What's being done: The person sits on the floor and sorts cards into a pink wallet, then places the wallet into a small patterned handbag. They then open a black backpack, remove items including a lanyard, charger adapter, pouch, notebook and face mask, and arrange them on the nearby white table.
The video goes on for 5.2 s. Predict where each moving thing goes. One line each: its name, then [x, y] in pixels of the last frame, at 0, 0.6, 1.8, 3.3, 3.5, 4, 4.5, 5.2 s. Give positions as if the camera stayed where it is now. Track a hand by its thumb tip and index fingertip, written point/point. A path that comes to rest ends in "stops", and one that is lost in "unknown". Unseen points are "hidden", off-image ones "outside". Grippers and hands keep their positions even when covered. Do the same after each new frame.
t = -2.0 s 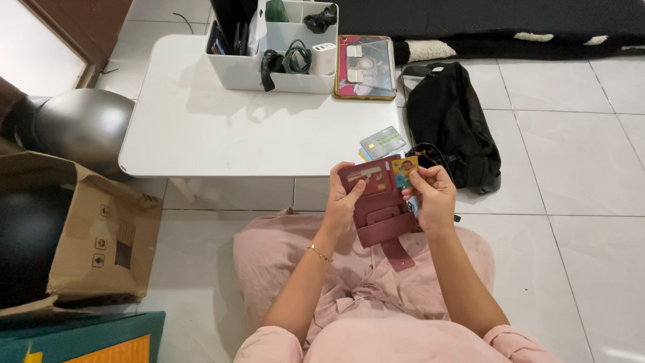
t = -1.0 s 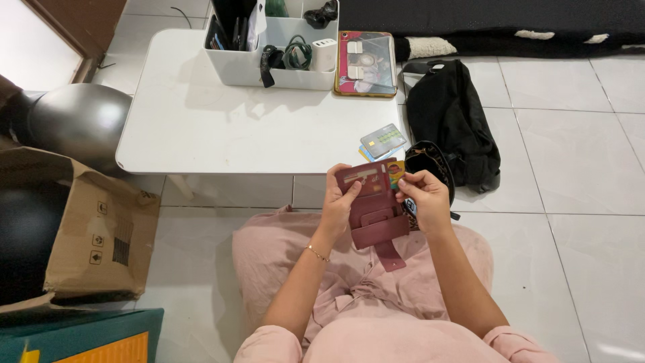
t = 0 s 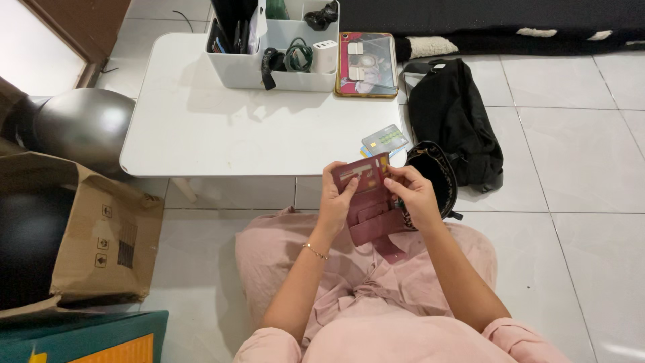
pink wallet: [370, 201] [351, 200] [346, 199] [372, 199] [366, 197] [358, 198] [359, 196] [367, 199]
yellow and teal card: [384, 164] [361, 167] [357, 165] hidden hidden hidden hidden hidden
gray and green card: [385, 140] [388, 141] [390, 140] [364, 176] [357, 177] [345, 177] [346, 175] [354, 176]
dark picture card: hidden hidden hidden [384, 143] [384, 143] [384, 143] [405, 148] [390, 171]
left hand: [357, 179]/[346, 164] [343, 183]/[324, 167] [338, 179]/[319, 166] [366, 181]/[349, 165] [363, 180]/[346, 166] [351, 181]/[333, 166] [351, 179]/[336, 164] [362, 180]/[346, 163]
right hand: [387, 181]/[386, 170] [393, 143]/[413, 129] [401, 137]/[411, 132] [386, 180]/[389, 166] [374, 186]/[379, 166] [388, 145]/[407, 128] [408, 145]/[420, 131] [394, 178]/[404, 154]

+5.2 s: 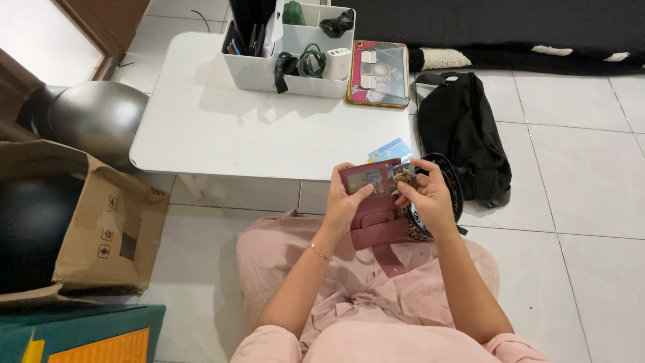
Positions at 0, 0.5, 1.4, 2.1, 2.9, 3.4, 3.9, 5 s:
pink wallet: [375, 205] [379, 206] [383, 209] [368, 202] [373, 207] [377, 205] [383, 206] [361, 199]
dark picture card: [399, 177] [389, 178] [374, 185] [355, 180] [362, 183] [360, 183] hidden hidden
light blue card: [390, 152] [390, 152] [390, 152] [401, 153] [409, 176] [399, 184] [385, 184] [345, 176]
yellow card: [370, 159] [370, 159] [370, 159] [370, 159] [370, 159] [370, 159] [370, 159] [398, 153]
left hand: [370, 186]/[356, 168] [376, 187]/[360, 169] [378, 190]/[362, 172] [361, 183]/[343, 170] [367, 186]/[352, 170] [374, 186]/[358, 168] [379, 187]/[363, 170] [355, 181]/[338, 166]
right hand: [403, 185]/[414, 162] [401, 185]/[410, 178] [401, 189]/[400, 184] [392, 161]/[417, 148] [412, 176]/[425, 174] [401, 182]/[413, 179] [404, 186]/[404, 182] [397, 159]/[413, 149]

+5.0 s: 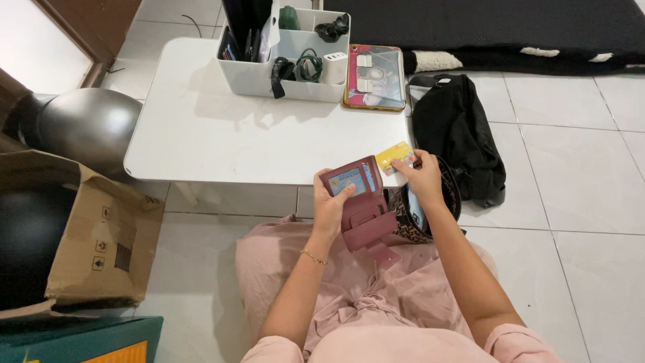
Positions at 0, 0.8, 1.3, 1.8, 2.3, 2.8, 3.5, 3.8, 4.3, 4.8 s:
pink wallet: [360, 204] [366, 206] [376, 208] [379, 210] [375, 208] [384, 206] [391, 194] [386, 197] [380, 198] [391, 191]
yellow card: [395, 157] [405, 172] [394, 185] [379, 193] [373, 193] [383, 190] hidden hidden hidden hidden
left hand: [353, 186]/[336, 171] [362, 186]/[345, 170] [370, 187]/[353, 170] [375, 189]/[358, 173] [369, 188]/[351, 174] [375, 188]/[361, 172] [355, 193]/[372, 181] [369, 199]/[371, 180] [367, 205]/[364, 176] [373, 207]/[376, 190]
right hand: [394, 163]/[409, 153] [419, 172]/[426, 176] [403, 182]/[406, 181] [394, 189]/[395, 185] [388, 194]/[391, 177] [393, 183]/[397, 167] [407, 187]/[410, 184] [408, 194]/[407, 184] [389, 213]/[389, 205] [402, 205]/[400, 197]

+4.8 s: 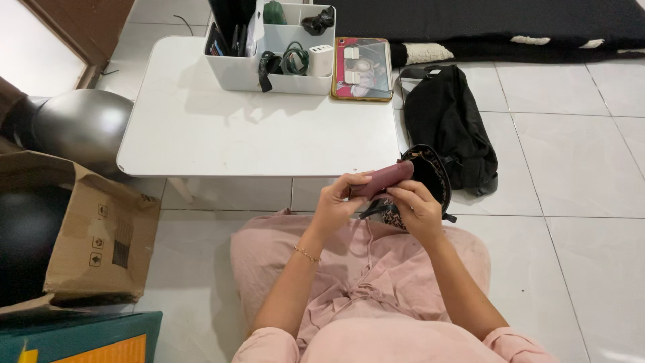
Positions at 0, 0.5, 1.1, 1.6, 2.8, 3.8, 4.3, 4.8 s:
pink wallet: [382, 180] [384, 182] [417, 183] [423, 179] hidden [424, 196] stops
green oblong case: [274, 12] [274, 12] [274, 12] [274, 12] [274, 12] [295, 17] [326, 34] [410, 190]
small patterned handbag: [422, 185] [422, 185] [422, 185] [416, 181] [405, 204] stops
left hand: [365, 198]/[368, 180] [367, 200]/[372, 184] [395, 196]/[400, 176] [406, 199]/[408, 186] [306, 157]/[306, 150] [303, 141]/[301, 133] [305, 130]/[299, 116] [392, 188]/[404, 186]
right hand: [394, 195]/[392, 188] [393, 193]/[396, 191] [419, 192]/[424, 160] [424, 175]/[438, 166] [358, 155]/[360, 144] [301, 38]/[297, 18] [353, 26]/[360, 13] [429, 177]/[427, 164]

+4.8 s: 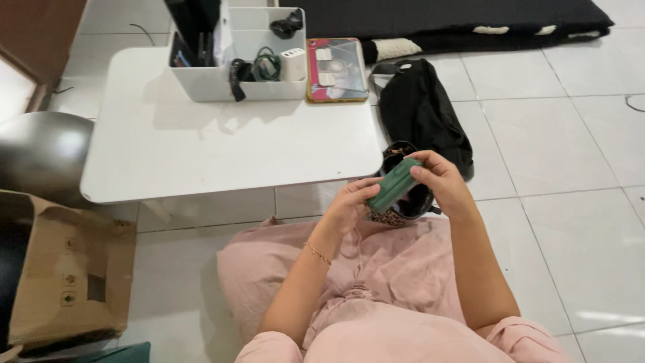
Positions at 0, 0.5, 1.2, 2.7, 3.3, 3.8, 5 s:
green oblong case: [394, 185] [431, 172] [436, 175] [392, 167] hidden hidden hidden
left hand: [375, 184]/[387, 181] [403, 195]/[401, 181] [401, 201]/[388, 179] [386, 186]/[377, 181] [394, 150]/[401, 149] [393, 151]/[399, 150] [397, 152]/[393, 154]
right hand: [411, 170]/[407, 157] [435, 166]/[443, 159] [437, 172]/[450, 166] [420, 164]/[424, 151] [403, 157]/[402, 152] [406, 151]/[406, 149] [402, 158]/[404, 151]

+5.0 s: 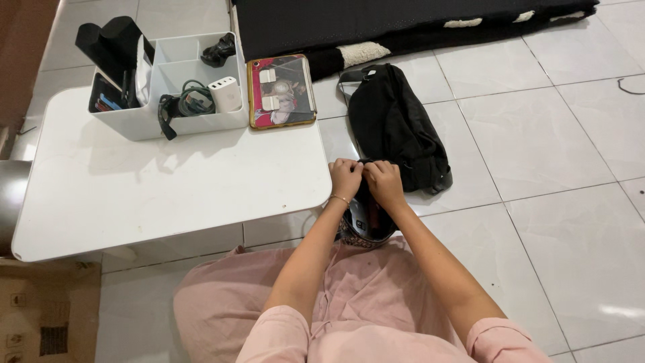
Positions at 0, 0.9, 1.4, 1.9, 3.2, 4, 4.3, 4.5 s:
small patterned handbag: [365, 210] [394, 201] [378, 208] [367, 209] stops
left hand: [362, 164]/[359, 167] [376, 210]/[362, 177] [355, 198]/[361, 187] [396, 180]/[397, 187] [411, 190]/[398, 190] [396, 182]/[400, 179] [397, 181]/[394, 181] [398, 185]/[393, 188]
right hand: [364, 173]/[364, 166] [420, 165]/[426, 167] [415, 181]/[422, 183] [403, 179]/[410, 181] [403, 176]/[410, 177] [405, 180]/[410, 180] stops

